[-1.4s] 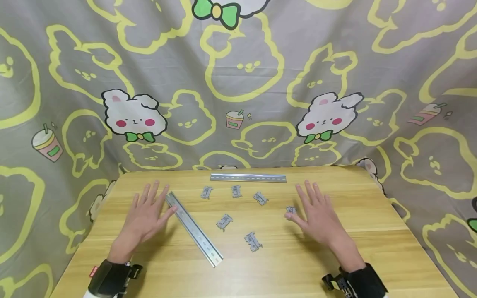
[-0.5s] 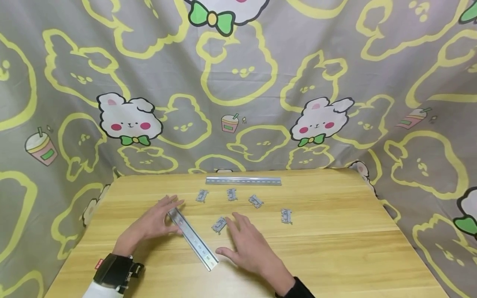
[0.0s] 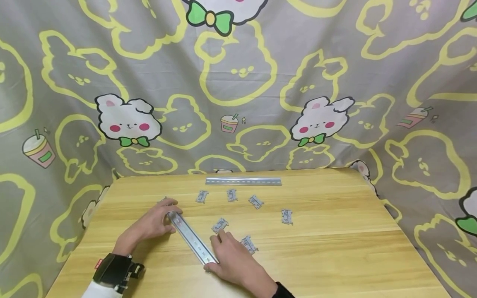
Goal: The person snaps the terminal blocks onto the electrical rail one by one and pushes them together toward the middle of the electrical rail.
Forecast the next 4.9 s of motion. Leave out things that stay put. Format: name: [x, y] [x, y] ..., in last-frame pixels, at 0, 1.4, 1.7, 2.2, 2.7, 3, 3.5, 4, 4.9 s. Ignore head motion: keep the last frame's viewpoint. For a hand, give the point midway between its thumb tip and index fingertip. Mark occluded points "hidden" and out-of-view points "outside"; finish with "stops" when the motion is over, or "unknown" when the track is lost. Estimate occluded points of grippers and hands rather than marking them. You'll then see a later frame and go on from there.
silver slotted metal rail: [193, 240] [201, 249] [209, 254] [228, 261] [238, 256] [238, 251] [239, 239] [239, 231] [238, 234]
gray terminal block: [250, 244] [250, 244] [250, 244] [250, 244] [250, 244] [249, 236] [247, 228] [246, 221] [245, 221]
left hand: [176, 224] [181, 236] [184, 241] [194, 250] [202, 255] [204, 252] [205, 241] [206, 234] [204, 238]
right hand: [207, 257] [224, 272] [234, 277] [256, 278] [271, 264] [273, 256] [273, 242] [272, 234] [271, 234]

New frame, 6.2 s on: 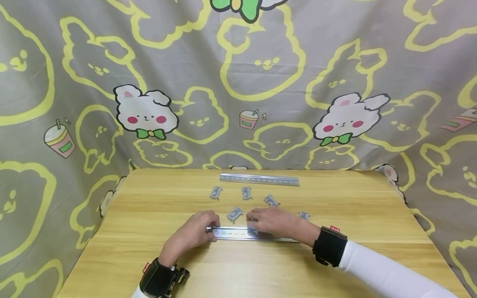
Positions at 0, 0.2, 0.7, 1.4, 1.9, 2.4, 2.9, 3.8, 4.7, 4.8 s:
gray terminal block: hidden hidden [264, 210] [295, 218] [303, 230] [303, 233] [302, 233] [302, 235] [282, 234] [281, 235]
right hand: [255, 227] [257, 225] [260, 211] [295, 219] [306, 231] [303, 235] [303, 236] [303, 236] [283, 237] [281, 237]

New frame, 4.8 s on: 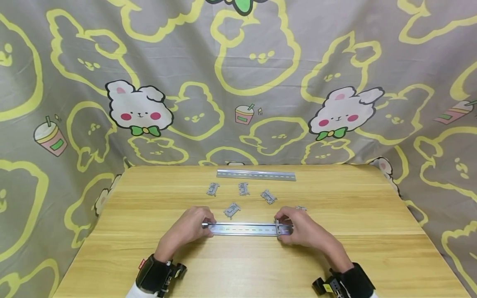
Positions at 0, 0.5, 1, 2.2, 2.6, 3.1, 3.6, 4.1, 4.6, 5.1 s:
gray terminal block: [277, 229] [269, 229] [259, 229] [241, 228] stops
right hand: [278, 232] [269, 231] [259, 231] [239, 230] [238, 230] [237, 229] [238, 226] [274, 202] [298, 208] [299, 213]

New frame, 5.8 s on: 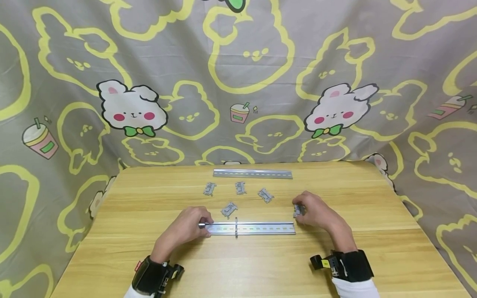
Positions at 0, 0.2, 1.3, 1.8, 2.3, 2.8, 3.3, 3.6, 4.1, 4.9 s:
gray terminal block: [297, 211] [298, 211] [296, 225] [294, 226] [285, 226] [273, 227] [260, 227] [253, 226] [246, 227] [241, 227]
right hand: [295, 212] [296, 212] [298, 229] [297, 229] [287, 229] [274, 229] [259, 229] [253, 229] [247, 229] [241, 229]

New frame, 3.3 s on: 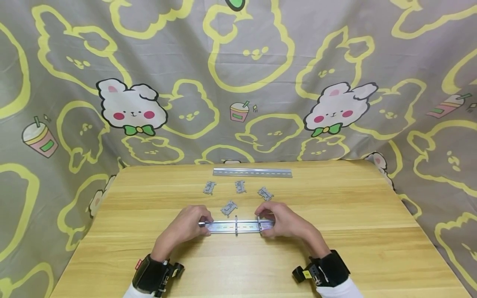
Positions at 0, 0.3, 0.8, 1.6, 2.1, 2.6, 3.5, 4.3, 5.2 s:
gray terminal block: [260, 225] [253, 225] [246, 225] [241, 225] stops
gray terminal block: [265, 194] [265, 194] [265, 194] [265, 194] [265, 194] [265, 194] hidden [273, 201] [291, 222]
right hand: [259, 227] [253, 228] [247, 227] [241, 227] [240, 227] [243, 220] [264, 196] [270, 204] [293, 223]

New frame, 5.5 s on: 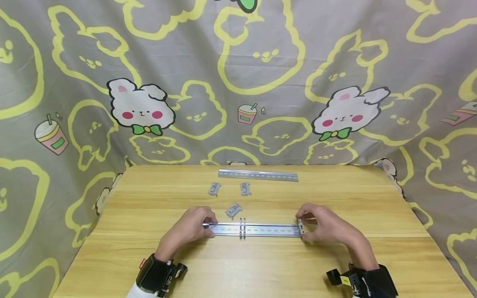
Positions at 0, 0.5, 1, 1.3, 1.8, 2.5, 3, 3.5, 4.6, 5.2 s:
gray terminal block: [301, 228] [302, 229] [299, 230] [292, 229] [280, 229] [265, 228] [255, 229] [250, 229] [246, 228] [245, 228]
right hand: [302, 229] [303, 231] [299, 232] [292, 231] [281, 231] [265, 231] [256, 230] [250, 230] [243, 229] [237, 229]

